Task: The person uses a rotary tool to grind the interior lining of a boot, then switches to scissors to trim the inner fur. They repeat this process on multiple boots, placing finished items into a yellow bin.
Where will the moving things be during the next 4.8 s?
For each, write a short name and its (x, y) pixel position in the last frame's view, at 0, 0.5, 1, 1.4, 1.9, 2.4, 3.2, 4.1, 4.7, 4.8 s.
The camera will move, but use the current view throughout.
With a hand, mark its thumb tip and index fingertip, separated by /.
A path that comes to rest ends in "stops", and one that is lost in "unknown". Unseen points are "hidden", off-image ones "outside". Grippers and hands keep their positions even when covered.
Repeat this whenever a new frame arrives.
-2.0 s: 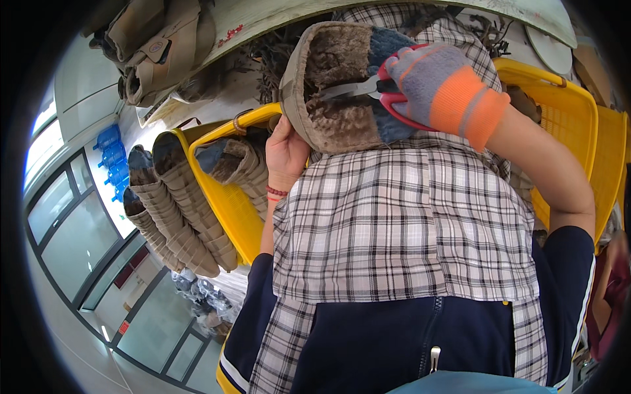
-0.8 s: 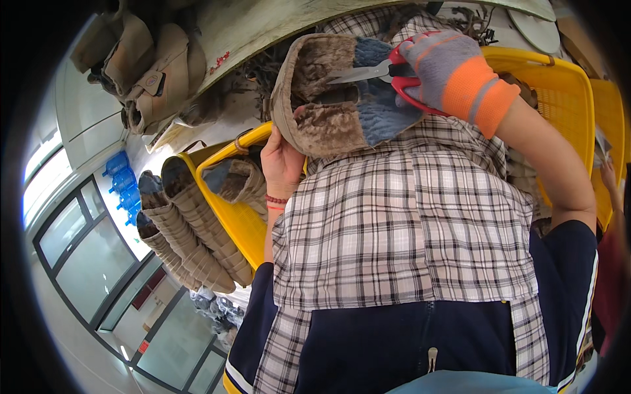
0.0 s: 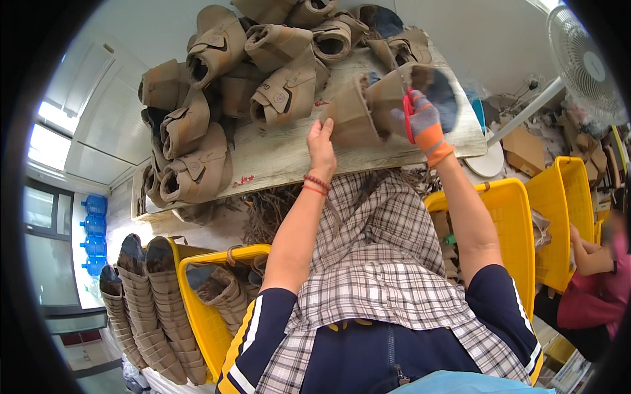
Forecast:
red-handled scissors: (408, 97) (404, 116) (446, 142) (445, 163) (359, 208) (343, 209) (430, 188) (448, 132) (467, 152) (455, 160)
tan fur-lined boot upper: (406, 100) (397, 119) (395, 125) stops
tan fur-lined boot upper: (348, 113) (362, 124) stops
tan fur-lined boot upper: (185, 125) (185, 125) (178, 126) (161, 143) (321, 207) (323, 213) (386, 210) (420, 119) stops
tan fur-lined boot upper: (197, 169) (197, 169) (197, 169) (197, 169) (197, 169) (197, 169) (197, 169) (197, 169) (134, 164) (141, 148)
left hand: (327, 120)/(331, 115) (342, 120)/(333, 115) (163, 141)/(154, 139) (116, 189)/(120, 175) (265, 221)/(282, 207) (273, 222)/(286, 209) (339, 212)/(348, 202) (241, 163)/(227, 149) (110, 206)/(107, 196) (114, 207)/(114, 193)
right hand: (393, 112)/(401, 96) (389, 130)/(390, 121) (441, 147)/(433, 138) (434, 183)/(433, 156) (374, 212)/(375, 196) (366, 209)/(364, 199) (396, 212)/(410, 184) (446, 130)/(439, 122) (458, 166)/(451, 146) (446, 175)/(442, 152)

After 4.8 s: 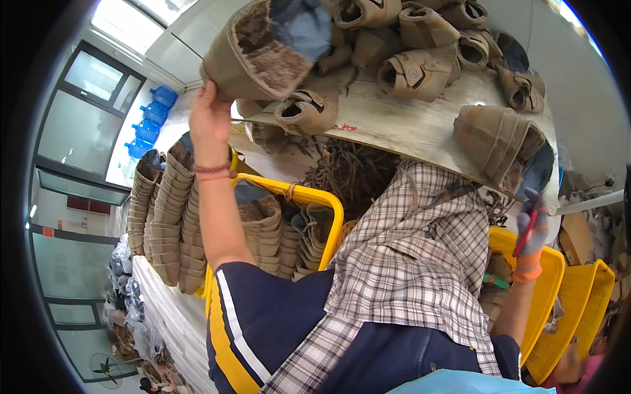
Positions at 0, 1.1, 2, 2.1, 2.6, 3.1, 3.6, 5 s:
red-handled scissors: (537, 202) (438, 169) (564, 259) (586, 241) (546, 132) (549, 185) (506, 213) (474, 191)
tan fur-lined boot upper: (500, 146) (500, 146) (500, 146) (500, 146) (497, 141) (490, 127) (490, 127) hidden
tan fur-lined boot upper: (475, 132) (475, 132) (475, 132) (475, 132) (472, 128) (467, 116) stops
tan fur-lined boot upper: (523, 158) (523, 158) (523, 158) (523, 158) (512, 148) (508, 137) (508, 137) hidden
tan fur-lined boot upper: (264, 49) (415, 164) (509, 245) (559, 224) (532, 157) (528, 154) (530, 160) (530, 160)
tan fur-lined boot upper: (308, 110) (308, 110) (308, 110) (308, 110) (308, 110) (308, 110) (345, 132) (418, 186)
left hand: (214, 84)/(218, 73) (365, 157)/(377, 148) (431, 174)/(447, 187) (427, 135)/(433, 135) (468, 123)/(473, 124) (328, 126)/(314, 105) (289, 127)/(298, 118) (382, 169)/(394, 165)
right hand: (526, 210)/(531, 190) (454, 183)/(462, 174) (520, 249)/(532, 231) (563, 221)/(575, 216) (526, 133)/(530, 127) (555, 180)/(545, 171) (491, 215)/(498, 195) (448, 218)/(466, 199)

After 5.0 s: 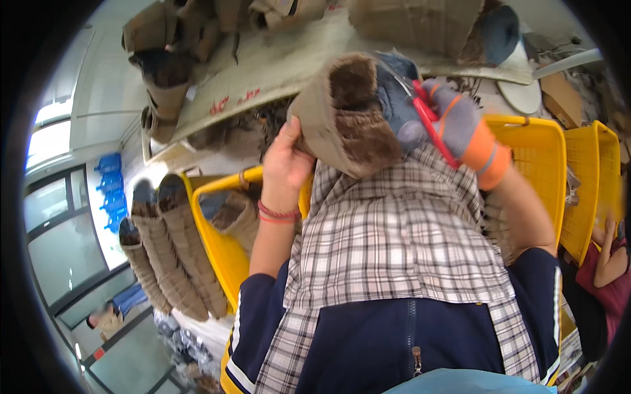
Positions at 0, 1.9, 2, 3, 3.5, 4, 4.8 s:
red-handled scissors: (414, 92) (499, 82) (505, 84) (381, 154) (362, 155) (360, 154) (482, 105)
tan fur-lined boot upper: (350, 113) (460, 21) stops
tan fur-lined boot upper: (166, 84) (173, 91) (172, 93) (337, 159) (336, 157) (335, 158) (425, 142)
left hand: (295, 121)/(309, 107) (173, 113)/(178, 105) (171, 119)/(176, 110) (281, 174)/(296, 164) (284, 172)/(299, 160) (285, 172)/(300, 159) (341, 134)/(336, 116)
right hand: (393, 139)/(410, 104) (512, 67)/(503, 60) (514, 71)/(505, 63) (398, 160)/(399, 142) (381, 159)/(381, 143) (377, 159)/(379, 145) (460, 135)/(432, 102)

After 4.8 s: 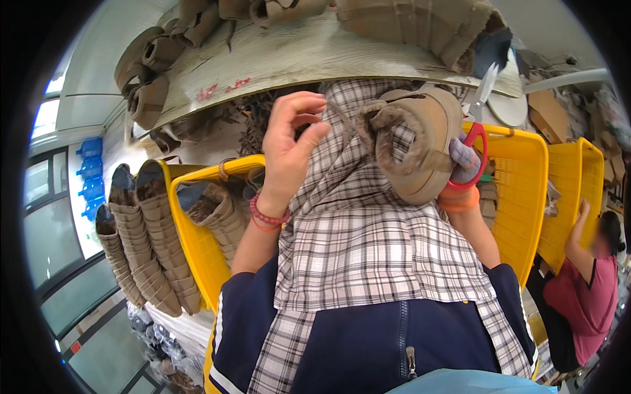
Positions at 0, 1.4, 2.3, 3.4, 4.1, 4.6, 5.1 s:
red-handled scissors: (476, 113) (505, 56) (403, 102) (364, 113) (357, 101) (449, 111) (517, 49)
tan fur-lined boot upper: (360, 15) (360, 15) (360, 15) (360, 15) (360, 15) (360, 15) outside
tan fur-lined boot upper: (458, 34) (458, 34) (458, 34) (458, 34) (458, 34) (458, 34) (465, 22)
tan fur-lined boot upper: (416, 143) (485, 49) (490, 48) (490, 48) (490, 48) (490, 48) (480, 38)
tan fur-lined boot upper: (148, 100) (148, 100) (281, 99) (335, 125) (337, 125) (417, 113) (510, 56)
left hand: (332, 125)/(329, 107) (290, 12)/(288, 19) (204, 122)/(221, 106) (269, 124)/(287, 115) (273, 123)/(291, 115) (364, 104)/(380, 97) outside/(356, 1)
right hand: (452, 139)/(426, 105) (501, 51)/(493, 41) (406, 122)/(410, 97) (383, 118)/(389, 99) (386, 104)/(383, 89) (408, 135)/(425, 101) (493, 54)/(501, 41)

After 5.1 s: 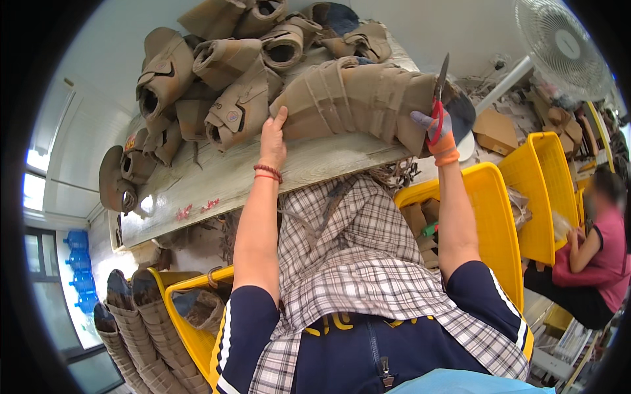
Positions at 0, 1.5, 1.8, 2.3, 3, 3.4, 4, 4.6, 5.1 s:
red-handled scissors: (437, 100) (353, 189) (270, 172) (320, 132) (344, 221) (325, 256) (318, 259) (326, 233) (317, 228)
tan fur-lined boot upper: (323, 98) (311, 105) stops
tan fur-lined boot upper: (342, 96) (329, 99) stops
tan fur-lined boot upper: (363, 98) (347, 97) stops
tan fur-lined boot upper: (385, 101) (368, 101) stops
tan fur-lined boot upper: (402, 108) (388, 109) stops
tan fur-lined boot upper: (138, 163) (207, 179) (220, 166) (294, 199) (306, 256) (303, 257) (303, 257) (306, 252) (308, 248)
left hand: (287, 107)/(294, 110) (204, 201)/(178, 204) (223, 188)/(210, 191) (238, 228)/(247, 220) (278, 272)/(282, 264) (283, 278)/(284, 272) (285, 279)/(284, 271) (267, 262)/(268, 257) (265, 244)/(269, 239)
right hand: (417, 117)/(422, 100) (343, 182)/(341, 175) (259, 193)/(266, 176) (322, 180)/(311, 159) (353, 228)/(354, 212) (345, 250)/(342, 244) (341, 252)/(338, 247) (346, 232)/(341, 215) (335, 218)/(332, 211)

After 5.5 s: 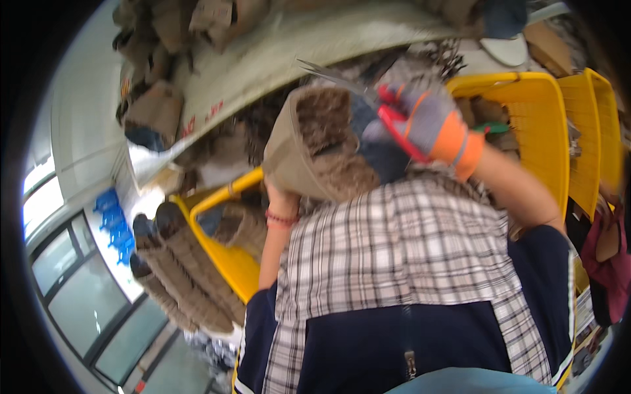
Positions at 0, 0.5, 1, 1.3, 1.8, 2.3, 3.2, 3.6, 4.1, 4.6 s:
red-handled scissors: (373, 97) (562, 77) outside outside (513, 44) (389, 119) (359, 140) (348, 148) (341, 147) (365, 125)
tan fur-lined boot upper: (330, 143) (542, 62) (494, 4) (493, 6) (497, 5) (497, 5) hidden hidden hidden hidden
tan fur-lined boot upper: (154, 116) (154, 116) (154, 116) (154, 116) (151, 122) (317, 162) (328, 153) (325, 151) (324, 150) (325, 145)
left hand: (268, 156)/(279, 141) (281, 14)/(275, 10) outside outside/(301, 17) (171, 127)/(174, 127) (267, 150)/(260, 153) (296, 177)/(297, 165) (293, 177)/(293, 162) (292, 175)/(294, 162) (291, 165)/(287, 154)
right hand: (370, 124)/(375, 100) (526, 56)/(540, 54) outside outside (527, 30)/(504, 19) (385, 132)/(384, 110) (379, 145)/(378, 126) (371, 150)/(372, 134) (369, 152)/(372, 142) (386, 137)/(385, 106)

